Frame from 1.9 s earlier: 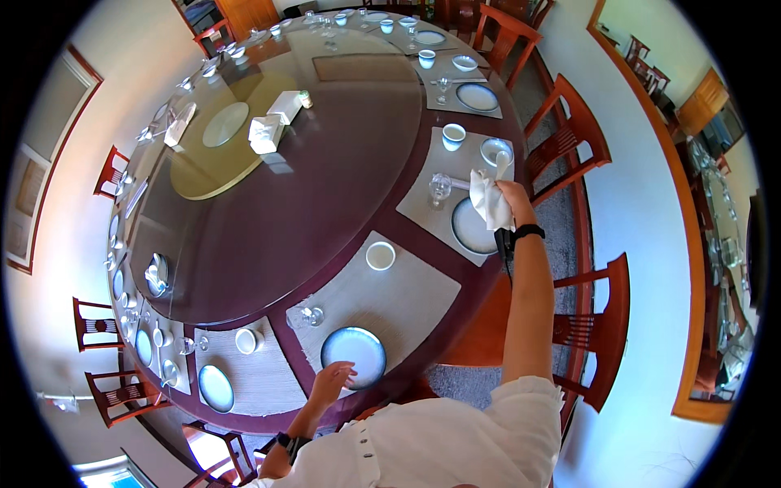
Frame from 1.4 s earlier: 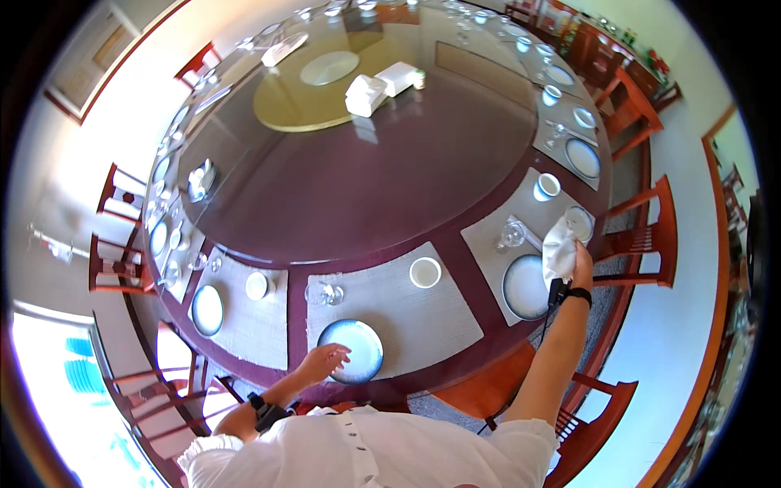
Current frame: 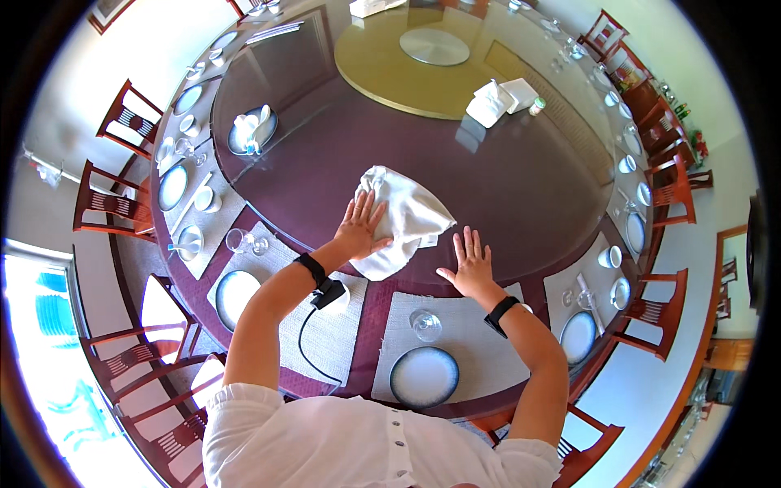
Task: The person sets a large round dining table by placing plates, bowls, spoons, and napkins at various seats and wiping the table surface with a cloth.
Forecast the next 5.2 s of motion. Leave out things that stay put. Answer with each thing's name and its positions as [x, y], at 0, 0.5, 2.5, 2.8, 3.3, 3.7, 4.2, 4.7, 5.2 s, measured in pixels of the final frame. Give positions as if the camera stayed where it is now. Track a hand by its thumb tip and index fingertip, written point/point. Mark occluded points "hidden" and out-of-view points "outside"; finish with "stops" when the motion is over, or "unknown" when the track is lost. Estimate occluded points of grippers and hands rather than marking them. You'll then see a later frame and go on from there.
white cloth: [400, 220] [414, 231] [397, 262] [393, 264] [389, 261] [401, 261] [388, 257] [386, 251] [401, 257]
large glass turntable: [415, 122] [413, 130] [412, 138] [406, 134] [405, 130] [401, 154] [388, 153] [395, 138] [389, 129]
blue-rimmed plate of spoons: [253, 129] [253, 129] [253, 129] [345, 202] [365, 200] [425, 210] [434, 219] [490, 205] [490, 205]
left hand: [392, 241]/[383, 202] [394, 247]/[394, 212] [343, 277]/[360, 245] [334, 279]/[350, 249] [322, 273]/[335, 242] [332, 278]/[350, 248] [328, 265]/[344, 238] [333, 264]/[344, 233] [346, 269]/[368, 245]
right hand: [441, 271]/[458, 235] [471, 269]/[485, 233] [426, 253]/[421, 228] [392, 222]/[378, 208] [415, 217]/[404, 206] [483, 224]/[474, 218] [486, 233]/[482, 211] [451, 254]/[443, 235] [451, 260]/[444, 235]

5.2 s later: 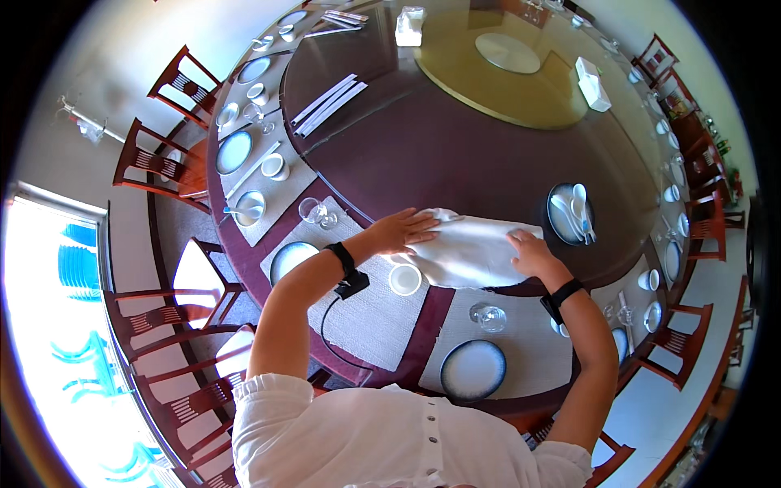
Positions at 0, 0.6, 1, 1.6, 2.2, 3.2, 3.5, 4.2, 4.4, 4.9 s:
white cloth: [469, 250] [465, 242] [490, 253] [481, 239] [513, 249] [528, 243] [536, 252] [527, 242] stops
large glass turntable: [470, 126] [472, 132] [470, 135] [460, 132] [472, 138] [457, 142] [480, 142] stops
wrapped chopsticks: [325, 98] [325, 98] [325, 98] [355, 149] [386, 178] [345, 295] [358, 279] stops
wrapped chopsticks: [328, 104] [328, 104] [328, 104] [328, 104] [328, 104] [328, 104] [328, 104] [437, 199] [504, 214] [526, 356]
left hand: [414, 255]/[439, 234] [412, 252]/[432, 226] [444, 263]/[465, 242] [368, 173]/[361, 163] [386, 209]/[379, 208] [333, 308]/[332, 305] [378, 267]/[373, 267] [410, 215]/[405, 215] [461, 230]/[460, 231] [514, 373]/[512, 376]
right hand: [514, 260]/[510, 235] [502, 254]/[496, 230] [505, 263]/[501, 235] [520, 253]/[517, 221] [539, 261]/[539, 234] [546, 254]/[551, 223] [551, 261]/[558, 230] [532, 245]/[542, 208] stops

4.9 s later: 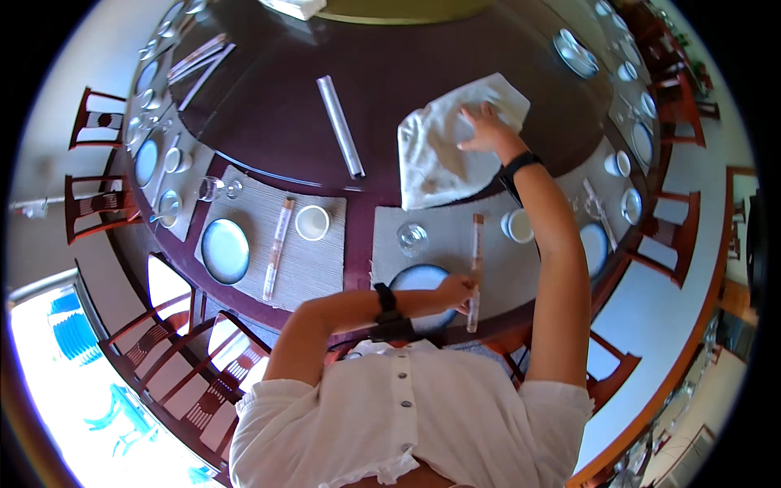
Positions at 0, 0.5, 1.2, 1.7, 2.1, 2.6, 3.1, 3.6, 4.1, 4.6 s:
white cloth: [454, 144] [446, 142] [449, 143] [471, 91] [381, 51] [351, 144] [431, 368] [454, 352] [452, 348] [471, 377]
large glass turntable: [397, 68] [397, 68] [346, 42] [347, 20] [356, 16] [351, 13] [380, 36] stops
wrapped chopsticks: [340, 127] [340, 127] [340, 127] [368, 100] [330, 91] [383, 93] [471, 108] stops
left hand: [476, 290]/[475, 293] [388, 161]/[380, 152] [359, 152]/[322, 135] [361, 142]/[357, 127] [330, 128]/[321, 115] [340, 149]/[349, 126] [388, 356]/[412, 313] [450, 348]/[466, 315] [451, 335]/[464, 313] [246, 145]/[243, 137]
right hand: [462, 148]/[463, 106] [453, 151]/[459, 109] [458, 143]/[463, 104] [497, 65]/[500, 56] [409, 23]/[409, 8] [388, 106]/[399, 87] [489, 360]/[449, 336] [497, 328]/[465, 316] [486, 339]/[459, 324] [484, 338]/[469, 340]

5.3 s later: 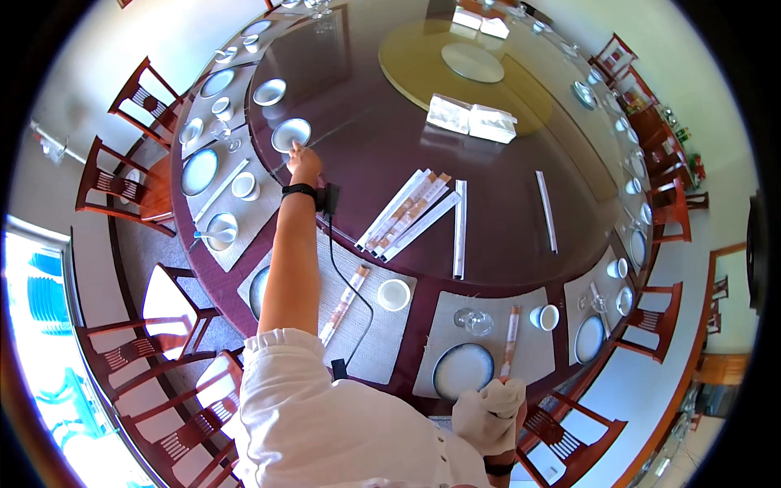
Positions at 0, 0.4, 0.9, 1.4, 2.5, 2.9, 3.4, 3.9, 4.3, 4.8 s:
white cloth: [489, 416] [492, 424] [523, 479] [531, 486] [479, 438] [471, 433] [479, 434] [492, 422] [488, 374] [388, 204]
small white bowl: [290, 135] [352, 148] [552, 410] [544, 371] [540, 360] stops
small white bowl: [270, 93] [270, 93] [270, 93] [270, 93] [283, 132] [290, 138] [346, 173] [359, 335] [368, 346] [368, 346]
left hand: [312, 163]/[304, 151] [347, 163]/[345, 152] [504, 395]/[510, 386] [507, 381]/[520, 372] [317, 160]/[305, 149] [319, 158]/[309, 151] [367, 229]/[361, 212] [365, 374]/[367, 360] [435, 369]/[431, 349] [395, 230]/[385, 189]
right hand: [507, 392]/[499, 387] [521, 398]/[508, 395] [549, 460]/[538, 459] [553, 471]/[547, 464] [498, 419]/[492, 412] [502, 416]/[487, 410] [502, 415]/[490, 408] [519, 407]/[504, 401] [522, 363]/[502, 350] [520, 287]/[510, 269]

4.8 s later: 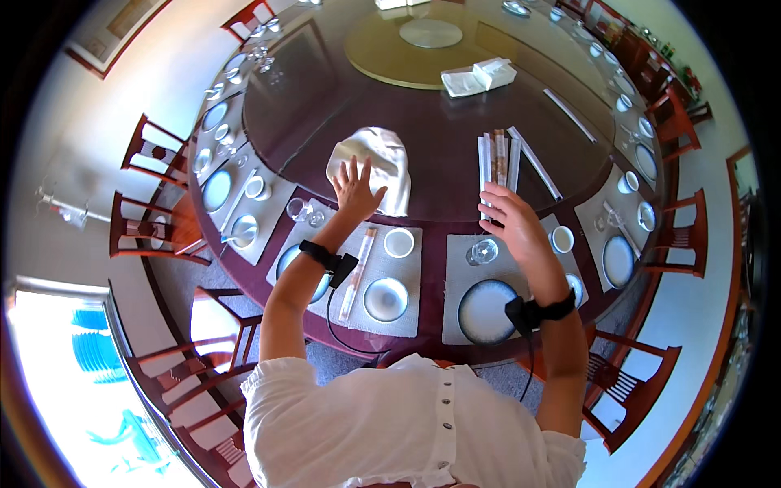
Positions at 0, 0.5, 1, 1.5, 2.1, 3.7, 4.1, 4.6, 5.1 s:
white cloth: [373, 168] [423, 166] [372, 146] [371, 155] [421, 168] [408, 165] [375, 150] [428, 167] [364, 154]
large glass turntable: [427, 98] [427, 109] [431, 113] [430, 107] [432, 107] [418, 105] [417, 101] stops
bundle of wrapped chopsticks: [499, 167] [499, 167] [495, 175] [495, 172] [521, 165] [587, 83] stops
left hand: [386, 189]/[368, 156] [440, 200]/[435, 170] [374, 171]/[364, 149] [384, 184]/[366, 161] [411, 207]/[411, 176] [416, 199]/[404, 175] [387, 174]/[368, 156] [422, 199]/[421, 173] [388, 173]/[362, 161]
right hand: [494, 194]/[486, 186] [534, 188]/[530, 187] [508, 216]/[518, 211] [502, 216]/[514, 206] [513, 215]/[521, 204] [557, 209]/[555, 200] [577, 226]/[574, 216] [572, 228]/[567, 216] [576, 238]/[572, 227]

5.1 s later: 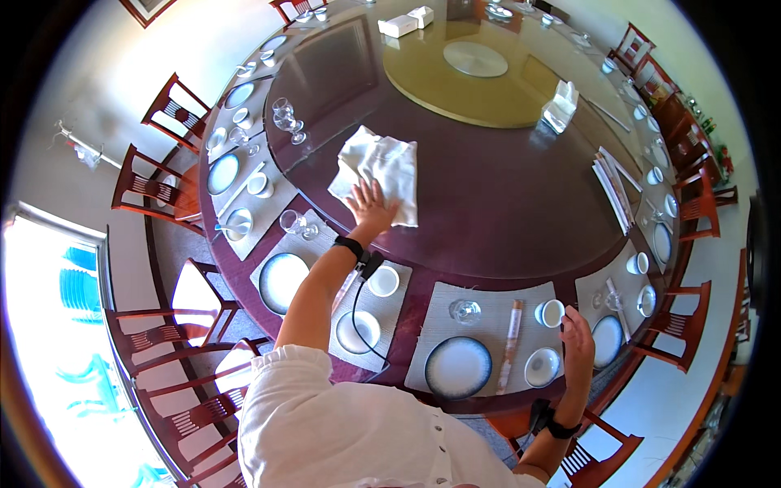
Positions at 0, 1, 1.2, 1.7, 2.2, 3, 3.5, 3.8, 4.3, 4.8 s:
white cloth: [377, 174] [461, 201] [422, 186] [432, 190] [488, 184] [462, 381] [482, 374] [482, 380] [475, 367] [483, 369]
large glass turntable: [451, 127] [454, 128] [455, 127] [472, 137] [454, 149] [454, 149] [454, 149] [442, 130] [444, 124] [445, 121]
left hand: [397, 201]/[374, 181] [445, 224]/[450, 200] [413, 208]/[413, 184] [419, 217]/[421, 197] [472, 188]/[469, 177] [431, 427]/[453, 404] [355, 243]/[358, 227] [353, 229]/[353, 203] [364, 245]/[371, 218] [353, 229]/[356, 198]
right hand: [570, 324]/[570, 310] [498, 343]/[502, 320] [497, 353]/[502, 330] [491, 367]/[499, 345] [562, 380]/[562, 363] [488, 370]/[480, 344] [511, 370]/[502, 347] [503, 384]/[501, 361] [505, 366]/[491, 346] [511, 367]/[499, 346]

